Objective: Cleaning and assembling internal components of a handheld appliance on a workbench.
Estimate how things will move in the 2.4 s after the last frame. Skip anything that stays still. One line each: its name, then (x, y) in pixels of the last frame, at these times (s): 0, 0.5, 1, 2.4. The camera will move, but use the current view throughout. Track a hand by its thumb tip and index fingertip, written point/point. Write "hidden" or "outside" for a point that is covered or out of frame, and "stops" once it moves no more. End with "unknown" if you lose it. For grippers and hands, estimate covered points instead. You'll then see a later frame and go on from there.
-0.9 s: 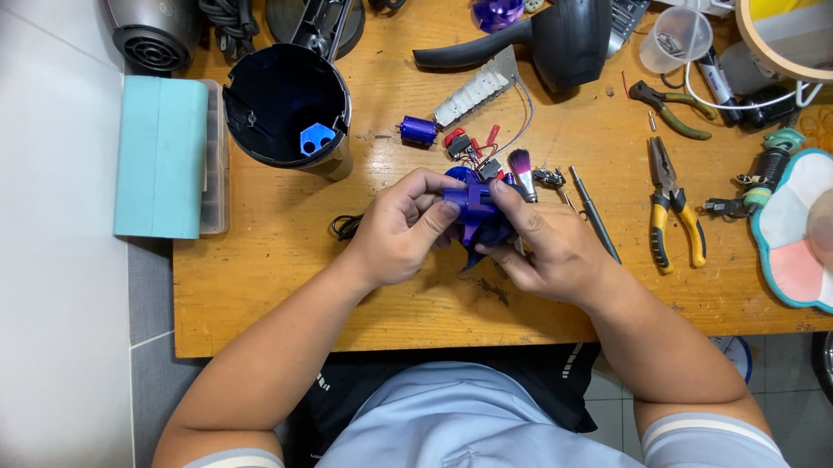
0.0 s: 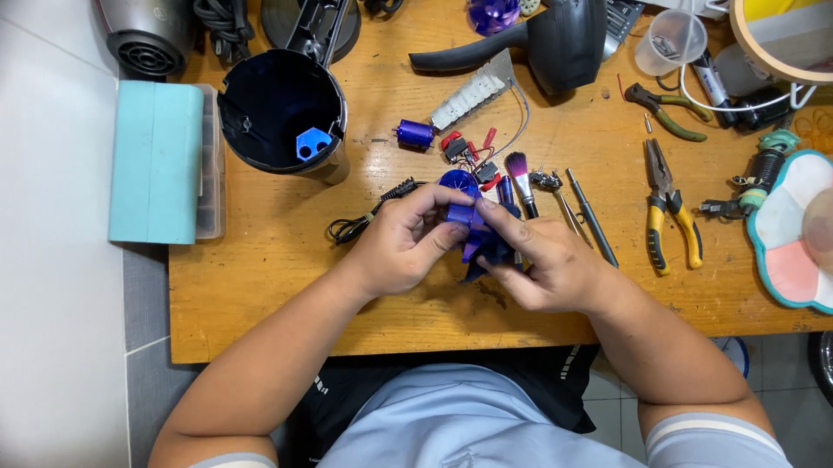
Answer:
dark navy cloth: (488, 250) (486, 249) (485, 253) (518, 263)
left hand: (465, 221)/(474, 196) (463, 221)/(471, 190) (458, 223)/(466, 190) (483, 244)/(479, 192)
right hand: (490, 258)/(478, 201) (493, 256)/(477, 200) (489, 279)/(495, 198) (542, 253)/(491, 152)

